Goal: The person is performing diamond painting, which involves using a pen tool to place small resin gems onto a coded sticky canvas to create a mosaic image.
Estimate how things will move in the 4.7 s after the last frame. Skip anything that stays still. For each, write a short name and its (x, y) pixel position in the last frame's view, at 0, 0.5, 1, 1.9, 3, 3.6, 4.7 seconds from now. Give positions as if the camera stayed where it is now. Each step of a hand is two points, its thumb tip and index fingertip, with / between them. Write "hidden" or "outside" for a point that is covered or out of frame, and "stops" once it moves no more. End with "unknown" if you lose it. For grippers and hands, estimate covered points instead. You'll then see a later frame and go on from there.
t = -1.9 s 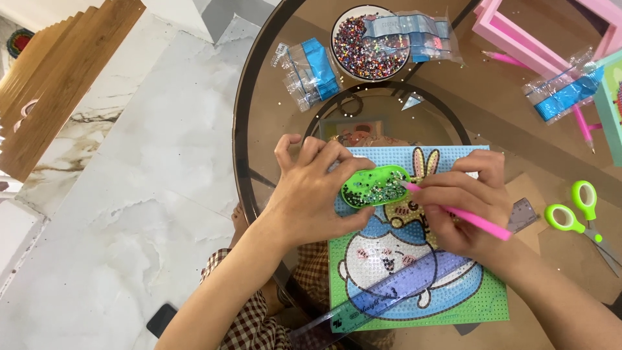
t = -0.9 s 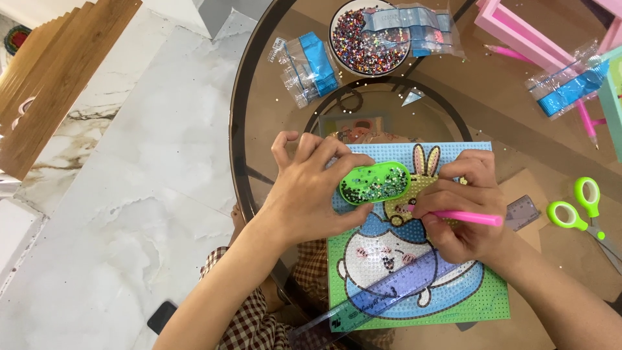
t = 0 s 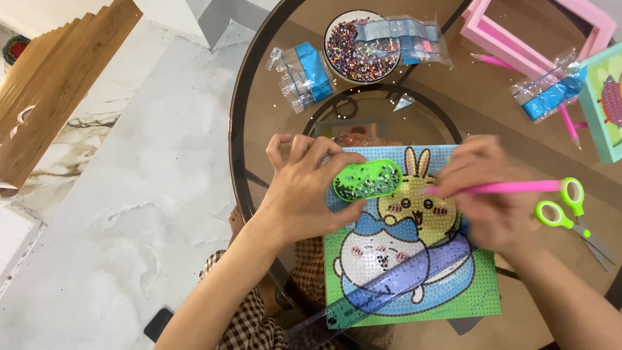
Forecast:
green gem tray: (367, 180) (358, 171) (353, 173) (353, 173) (396, 208) (398, 212) (399, 214)
pink applicator pen: (494, 188) (519, 224) (544, 200) (578, 205) (537, 244) (494, 231) (491, 238)
translucent purple ruler: (405, 275) (405, 275) (412, 271) (416, 262) (420, 269) stops
left hand: (365, 201)/(358, 163) (360, 194)/(350, 141) (327, 341)/(295, 323) (317, 320)/(307, 293) (393, 236)/(381, 195) (385, 233)/(383, 201) (386, 234)/(384, 203)
right hand: (457, 194)/(439, 196) (484, 248)/(500, 247) (501, 225)/(531, 216) (526, 229)/(558, 224) (502, 239)/(479, 216) (459, 221)/(451, 218) (456, 222)/(449, 222)

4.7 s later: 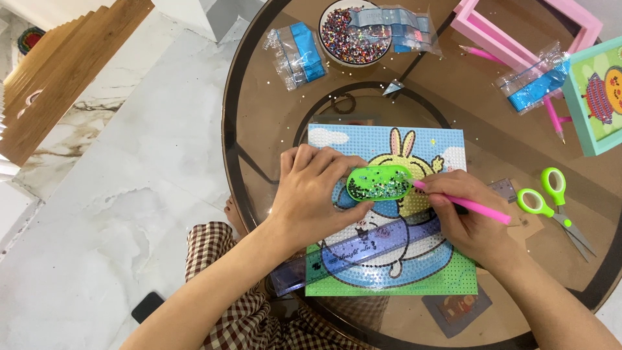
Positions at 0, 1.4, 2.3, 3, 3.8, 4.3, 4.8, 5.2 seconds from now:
green gem tray: (379, 183) (382, 182) (374, 180) (377, 180) (353, 151) (353, 152) (358, 157) (367, 168)
pink applicator pen: (460, 201) (430, 221) (399, 194) (433, 188) (421, 180) (418, 181) (451, 185) (406, 203)
left hand: (365, 199)/(363, 166) (375, 201)/(367, 165) (369, 196)/(363, 162) (373, 197)/(364, 160) (349, 170)/(331, 140) (349, 171)/(332, 140) (355, 174)/(341, 141) (358, 185)/(354, 151)
right hand: (430, 187)/(423, 187) (410, 218)/(401, 207) (371, 193)/(378, 201) (406, 189)/(392, 183) (400, 178)/(390, 180) (396, 181)/(388, 181) (422, 180)/(418, 181) (364, 198)/(361, 188)

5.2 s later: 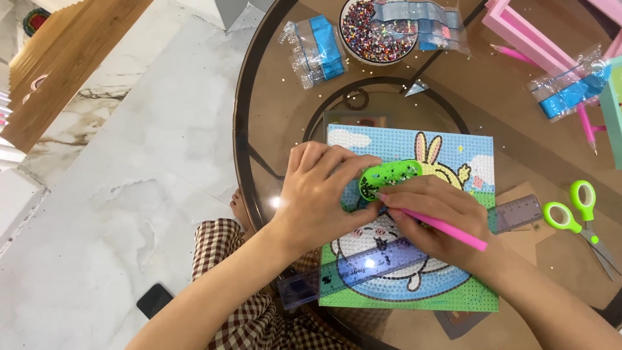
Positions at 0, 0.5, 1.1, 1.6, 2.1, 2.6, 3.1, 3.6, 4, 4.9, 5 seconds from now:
green gem tray: (390, 180) (390, 179) (389, 179) (388, 178) (375, 160) (374, 160) (376, 161) (375, 163) stops
pink applicator pen: (434, 223) (428, 225) (426, 224) (434, 223) (466, 203) (450, 203) (447, 203) (515, 183) (571, 186) (559, 167) (557, 171)
translucent purple ruler: (411, 252) (411, 252) (411, 252) (411, 252) (411, 252) (411, 252) (411, 252) (411, 252) (411, 252) (425, 220) (422, 227)
left hand: (379, 197)/(378, 161) (379, 195)/(378, 162) (376, 194)/(377, 161) (380, 195)/(375, 159) (372, 179)/(356, 144) (372, 179)/(355, 144) (373, 179)/(356, 144) (372, 182)/(351, 149) (368, 187)/(347, 142) (329, 230)/(301, 219) (329, 240)/(307, 232)
right hand: (387, 213)/(385, 202) (383, 216)/(380, 202) (385, 212)/(379, 198) (387, 210)/(387, 198) (421, 195)/(417, 201) (411, 197)/(403, 204) (410, 197)/(402, 204) (463, 180)/(452, 183) (525, 192)/(535, 187) (503, 195)/(539, 183) (507, 201)/(535, 188)

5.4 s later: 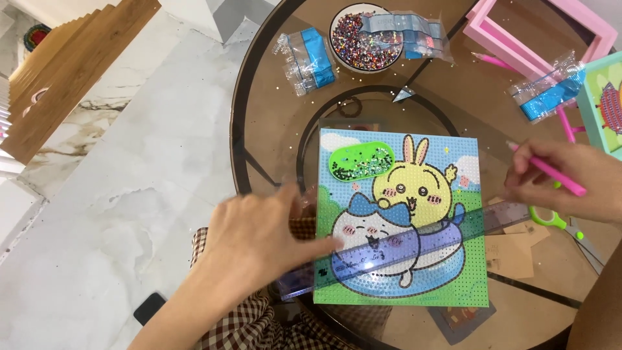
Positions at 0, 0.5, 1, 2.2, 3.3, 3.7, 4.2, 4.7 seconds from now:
green gem tray: (361, 161) (364, 163) (378, 188) (379, 189) (372, 178) (359, 163) stops
pink applicator pen: (548, 169) (510, 183) (435, 207) (417, 220) (458, 207) (445, 193) (441, 193) (553, 169)
left hand: (346, 243)/(292, 221) (363, 182)/(344, 146) (378, 207)/(364, 169) (374, 205)/(365, 168) (374, 198)/(357, 159) (359, 183)/(340, 147) stops
right hand: (510, 193)/(523, 188) (466, 178)/(449, 159) (398, 205)/(394, 204) (383, 218)/(376, 203) (418, 199)/(405, 194) (410, 185)/(402, 191) (407, 185)/(400, 194) (510, 167)/(488, 163)

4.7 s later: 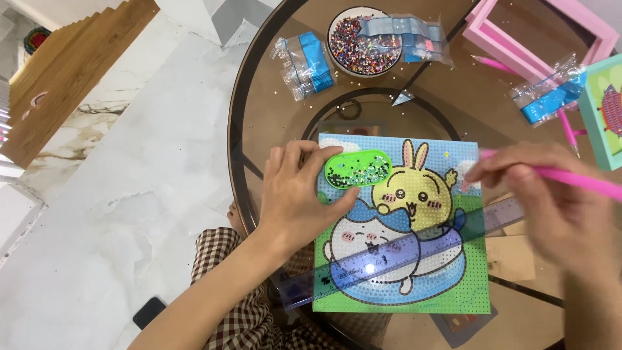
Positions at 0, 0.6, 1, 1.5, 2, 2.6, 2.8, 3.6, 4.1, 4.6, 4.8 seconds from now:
green gem tray: (358, 169) (357, 169) (357, 169) (357, 169) (357, 169) (378, 199) (376, 200) (375, 202) (375, 199) (386, 199) (393, 201)
pink applicator pen: (554, 174) (531, 180) (539, 161) (542, 185) (501, 196) (426, 228) (422, 231) (441, 207) (510, 229) (477, 220) (491, 217)
translucent purple ruler: (404, 251) (409, 244) (410, 207) (417, 258) (424, 264) stops
left hand: (356, 189)/(337, 150) (329, 274)/(307, 264) (317, 212)/(290, 208) (326, 275)/(290, 258) (354, 198)/(331, 142) (367, 220)/(368, 180) (365, 220)/(368, 181) (369, 225)/(366, 183) (367, 223)/(366, 180) (381, 225)/(380, 180) (387, 229)/(385, 183)
right hand: (510, 172)/(488, 168) (487, 204)/(516, 199) (486, 188)/(518, 177) (503, 219)/(527, 202) (467, 181)/(455, 180) (394, 220)/(389, 213) (394, 220)/(387, 214) (409, 203)/(404, 191) (461, 225)/(464, 209) (446, 205)/(441, 202) (459, 202)/(452, 200)

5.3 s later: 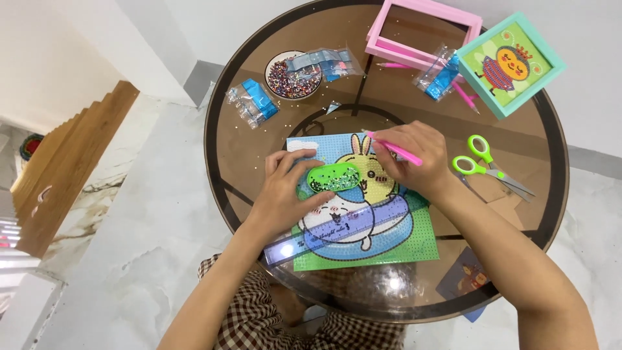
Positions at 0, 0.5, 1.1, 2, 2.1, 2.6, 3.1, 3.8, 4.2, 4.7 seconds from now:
green gem tray: (333, 178) (336, 176) (337, 177) (373, 161) (373, 163) (370, 159) (370, 159) (374, 154) stops
pink applicator pen: (394, 148) (393, 144) (429, 173) (405, 165) (398, 165) (393, 162) (391, 163) (427, 151) (419, 176) (408, 177)
left hand: (331, 196)/(321, 166) (333, 195)/(324, 163) (333, 194)/(325, 163) (369, 178)/(364, 149) (370, 180)/(365, 149) (368, 177)/(364, 147) (370, 176)/(367, 146) (369, 168)/(366, 139) (366, 165)/(363, 137) (365, 164)/(362, 135)
right hand: (372, 142)/(374, 138) (376, 137)/(376, 130) (396, 160)/(399, 157) (376, 164)/(369, 159) (370, 166)/(365, 160) (368, 163)/(361, 158) (367, 163)/(361, 157) (393, 152)/(385, 145) (387, 180)/(382, 174) (383, 177)/(375, 171)

